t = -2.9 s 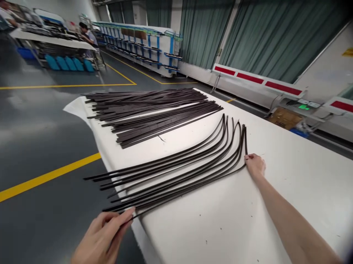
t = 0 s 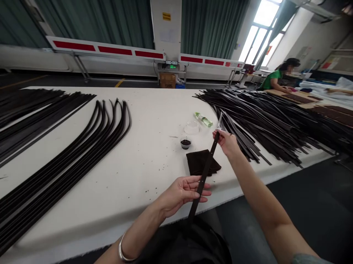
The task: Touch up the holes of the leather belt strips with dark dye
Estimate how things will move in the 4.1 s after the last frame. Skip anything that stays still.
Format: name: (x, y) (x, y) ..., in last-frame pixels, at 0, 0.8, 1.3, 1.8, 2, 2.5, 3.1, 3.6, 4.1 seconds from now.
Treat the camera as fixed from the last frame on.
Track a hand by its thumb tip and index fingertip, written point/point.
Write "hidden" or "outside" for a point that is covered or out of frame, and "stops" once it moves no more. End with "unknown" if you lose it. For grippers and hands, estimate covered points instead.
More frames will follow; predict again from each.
dark leather belt strip: (212, 154) (185, 153) (160, 141) (142, 146) (143, 138) (152, 156) (163, 149) stops
thin metal dye applicator: hidden hidden hidden hidden (171, 78) (189, 129) (189, 135) (187, 137) (193, 132)
right hand: (219, 127)/(216, 129) (208, 84)/(208, 86) (170, 66)/(171, 70) (150, 77)/(151, 79) (152, 72)/(152, 74) (184, 124)/(183, 129) (186, 137)/(184, 141) (184, 138)/(185, 143) (190, 132)/(188, 138)

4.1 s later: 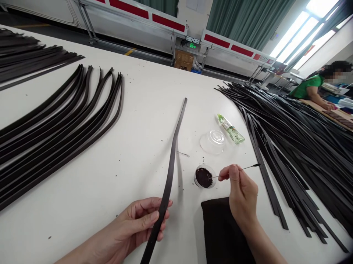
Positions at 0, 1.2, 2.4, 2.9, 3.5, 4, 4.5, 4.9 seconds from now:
dark leather belt strip: (167, 191) (167, 205) (168, 206) (167, 207) (168, 207) (167, 206) (167, 208) (168, 210)
thin metal dye applicator: (236, 171) (205, 218) (200, 223) (201, 226) (201, 228) (221, 224) (196, 195) (207, 178)
left hand: (161, 213)/(169, 204) (164, 226)/(171, 211) (165, 227)/(172, 214) (165, 227)/(172, 214) (166, 226)/(172, 214) (165, 224)/(171, 211) (163, 232)/(173, 215) (163, 231)/(172, 220)
right hand: (230, 169)/(221, 179) (197, 216)/(183, 223) (191, 219)/(177, 227) (190, 220)/(175, 230) (190, 221)/(175, 230) (206, 217)/(190, 214) (178, 193)/(184, 186) (198, 174)/(196, 160)

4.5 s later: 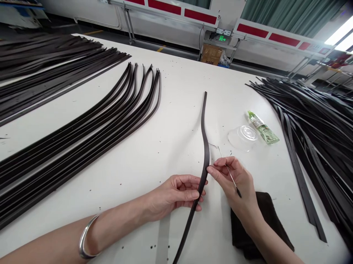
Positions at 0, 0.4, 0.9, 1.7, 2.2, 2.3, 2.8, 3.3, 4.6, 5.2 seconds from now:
thin metal dye applicator: (230, 174) (242, 161) (255, 162) (268, 165) (247, 193) (244, 195) (239, 195) (237, 197) (261, 207) (233, 170)
left hand: (201, 195)/(208, 186) (201, 195)/(206, 190) (202, 191)/(208, 185) (201, 190)/(207, 180) (201, 192)/(207, 183) (201, 193)/(207, 183) (203, 194)/(208, 185) (202, 194)/(208, 185) (201, 194)/(207, 184) (201, 197)/(205, 193)
right hand: (213, 169)/(218, 165) (233, 156)/(231, 146) (248, 159)/(242, 169) (267, 160)/(251, 169) (240, 190)/(226, 195) (235, 193)/(224, 197) (229, 193)/(219, 196) (227, 193)/(217, 197) (242, 197)/(227, 193) (218, 167)/(222, 162)

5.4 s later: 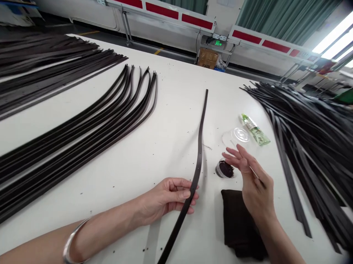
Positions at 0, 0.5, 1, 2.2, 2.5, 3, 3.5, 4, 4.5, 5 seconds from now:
thin metal dye applicator: (251, 168) (240, 163) (252, 164) (228, 197) (226, 199) (224, 201) (223, 202) (249, 193) (226, 166) (248, 163)
right hand: (239, 163)/(233, 149) (234, 161)/(229, 170) (247, 161)/(236, 168) (217, 195)/(207, 200) (216, 195)/(205, 201) (214, 195)/(203, 201) (213, 195)/(202, 201) (234, 188)/(220, 183) (208, 162)/(213, 160) (241, 161)/(233, 169)

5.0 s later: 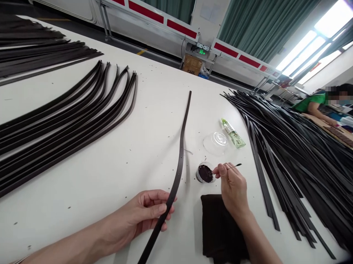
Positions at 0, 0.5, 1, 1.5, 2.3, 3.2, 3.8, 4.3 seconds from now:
thin metal dye applicator: (227, 169) (218, 170) (231, 172) (221, 169) (229, 171) (208, 205) (203, 209) (200, 215)
right hand: (220, 167)/(214, 175) (211, 169)/(207, 178) (232, 167)/(218, 176) (215, 168)/(212, 177) (231, 166)/(218, 175) (199, 202)/(187, 209) (193, 203)/(181, 210) (192, 207)/(179, 216)

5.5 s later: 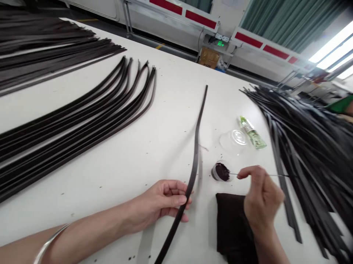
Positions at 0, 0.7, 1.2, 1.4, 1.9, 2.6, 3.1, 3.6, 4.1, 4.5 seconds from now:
thin metal dye applicator: (262, 175) (238, 168) (250, 175) (238, 190) (228, 200) (223, 206) (240, 204) (223, 174) (251, 171) (240, 168)
right hand: (252, 172)/(237, 179) (232, 166)/(228, 175) (250, 172)/(233, 180) (236, 187)/(220, 194) (217, 197)/(207, 202) (213, 198)/(201, 205) (228, 196)/(211, 198) (202, 168)/(208, 167) (244, 165)/(233, 164) (233, 166)/(229, 176)

